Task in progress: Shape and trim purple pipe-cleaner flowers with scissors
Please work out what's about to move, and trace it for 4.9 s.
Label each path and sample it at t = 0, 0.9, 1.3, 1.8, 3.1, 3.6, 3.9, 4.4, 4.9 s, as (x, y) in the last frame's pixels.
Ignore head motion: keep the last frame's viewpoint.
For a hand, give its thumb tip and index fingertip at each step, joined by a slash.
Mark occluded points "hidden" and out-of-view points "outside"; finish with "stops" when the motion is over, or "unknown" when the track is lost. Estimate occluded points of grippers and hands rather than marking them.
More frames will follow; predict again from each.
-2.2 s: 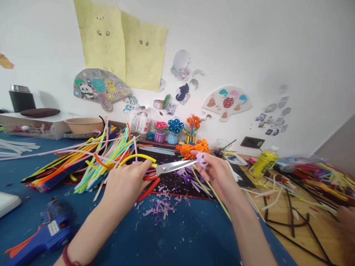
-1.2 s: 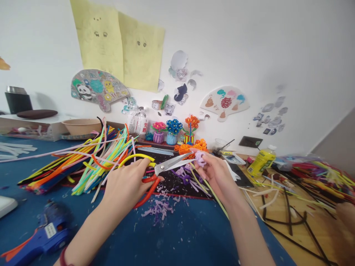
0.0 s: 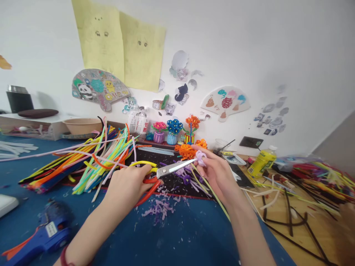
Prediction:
red and yellow handled scissors: (163, 171) (138, 150) (137, 151) (150, 158) (157, 165) (161, 169) (160, 169) (161, 168) (159, 166)
light purple pipe-cleaner flower: (201, 158) (194, 163) (186, 172) (182, 172) (194, 155) (199, 154) stops
left hand: (158, 179)/(148, 178) (139, 160)/(132, 172) (138, 161)/(130, 172) (163, 170)/(155, 176) (158, 171)/(145, 168) (159, 176)/(148, 173) (157, 175)/(147, 172) (155, 174)/(145, 177) (158, 174)/(146, 170)
right hand: (202, 158)/(193, 147) (196, 165)/(189, 154) (186, 178)/(179, 164) (183, 176)/(175, 164) (196, 162)/(196, 148) (203, 160)/(201, 147) (204, 158)/(202, 147) (205, 159)/(201, 147) (206, 155)/(202, 146)

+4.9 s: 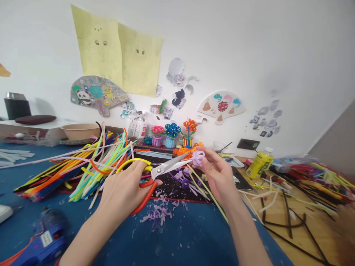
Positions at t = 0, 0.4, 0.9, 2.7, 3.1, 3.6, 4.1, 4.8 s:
red and yellow handled scissors: (158, 171) (159, 172) (159, 172) (133, 154) (150, 167) (152, 174) (154, 175) (154, 171)
light purple pipe-cleaner flower: (197, 158) (197, 160) (197, 160) (190, 174) (197, 172) (202, 171) stops
left hand: (156, 178)/(145, 175) (153, 179)/(144, 177) (153, 180)/(143, 178) (144, 161)/(135, 175) (147, 172)/(137, 171) (147, 178)/(140, 174) (149, 182)/(141, 181) (149, 182)/(141, 181)
right hand: (203, 159)/(199, 150) (203, 158)/(196, 151) (202, 158)/(195, 152) (182, 174)/(180, 178) (188, 169)/(187, 172) (192, 167)/(190, 171) stops

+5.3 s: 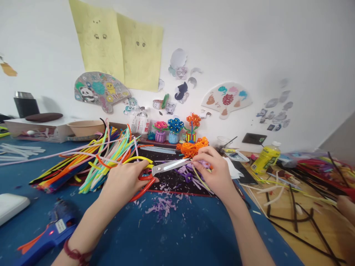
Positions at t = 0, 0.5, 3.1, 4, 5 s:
red and yellow handled scissors: (158, 169) (158, 170) (128, 157) hidden (164, 172)
light purple pipe-cleaner flower: (205, 166) (205, 165) (173, 182) (193, 168) (202, 169)
left hand: (154, 176)/(146, 171) (153, 179)/(146, 172) (148, 158)/(146, 170) unknown

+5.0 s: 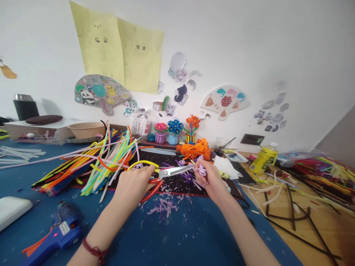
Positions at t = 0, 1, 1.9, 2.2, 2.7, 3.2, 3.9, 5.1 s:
red and yellow handled scissors: (165, 173) (165, 174) (165, 172) (165, 175) (166, 176) (165, 176) (166, 176) (141, 157)
light purple pipe-cleaner flower: (202, 170) (202, 171) (202, 171) (203, 171) (204, 171) (204, 170) (204, 170) (193, 175)
left hand: (157, 178)/(150, 176) (161, 183)/(155, 175) (162, 183)/(156, 175) (162, 186)/(155, 179) (160, 185)/(153, 184) (159, 185)/(150, 188) (162, 185)/(153, 186) (164, 166)/(161, 174)
right hand: (198, 160)/(197, 171) (200, 162)/(199, 170) (199, 163)/(199, 171) (200, 163)/(199, 171) (201, 164)/(200, 170) (201, 164)/(200, 171) (199, 165)/(198, 170) (186, 173)/(187, 178)

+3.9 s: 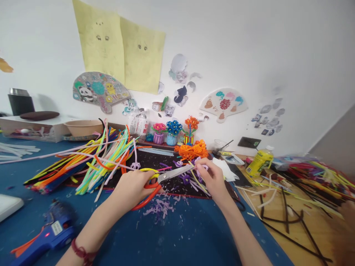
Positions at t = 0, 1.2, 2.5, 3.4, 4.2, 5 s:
red and yellow handled scissors: (164, 177) (139, 156) (126, 155) (160, 176) stops
light purple pipe-cleaner flower: (201, 171) (191, 176) (182, 188) (205, 178) stops
left hand: (159, 185)/(150, 186) (162, 166)/(159, 174) (147, 159)/(144, 167) (153, 179)/(146, 175) (149, 178)/(146, 177) (155, 182)/(151, 169)
right hand: (197, 166)/(196, 171) (184, 174)/(185, 178) (177, 180)/(173, 187) (198, 164)/(197, 182) (196, 166)/(197, 185) (196, 166)/(198, 186)

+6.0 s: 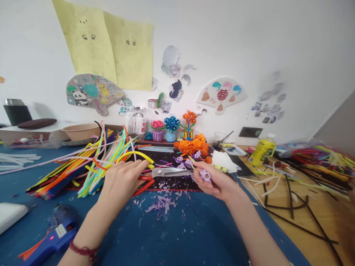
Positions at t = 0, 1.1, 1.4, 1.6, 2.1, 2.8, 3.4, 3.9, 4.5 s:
red and yellow handled scissors: (158, 172) (144, 154) (137, 152) (125, 155) (156, 161) (164, 170) (166, 172) (164, 170) (166, 172)
light purple pipe-cleaner flower: (205, 176) (197, 180) (193, 181) (190, 154) (210, 160) (224, 154) (228, 154) stops
left hand: (143, 171)/(147, 169) (153, 163)/(150, 169) (158, 166)/(151, 169) (150, 162)/(144, 164) (162, 173)/(157, 173) (161, 177)/(154, 177) (163, 180)/(155, 183) (164, 178)/(157, 173) (165, 180)/(155, 182)
right hand: (193, 163)/(201, 181) (189, 169)/(188, 183) (188, 169)/(182, 179) (197, 164)/(187, 151) (191, 160)/(191, 161) (202, 156)/(204, 156) (205, 156)/(207, 157) stops

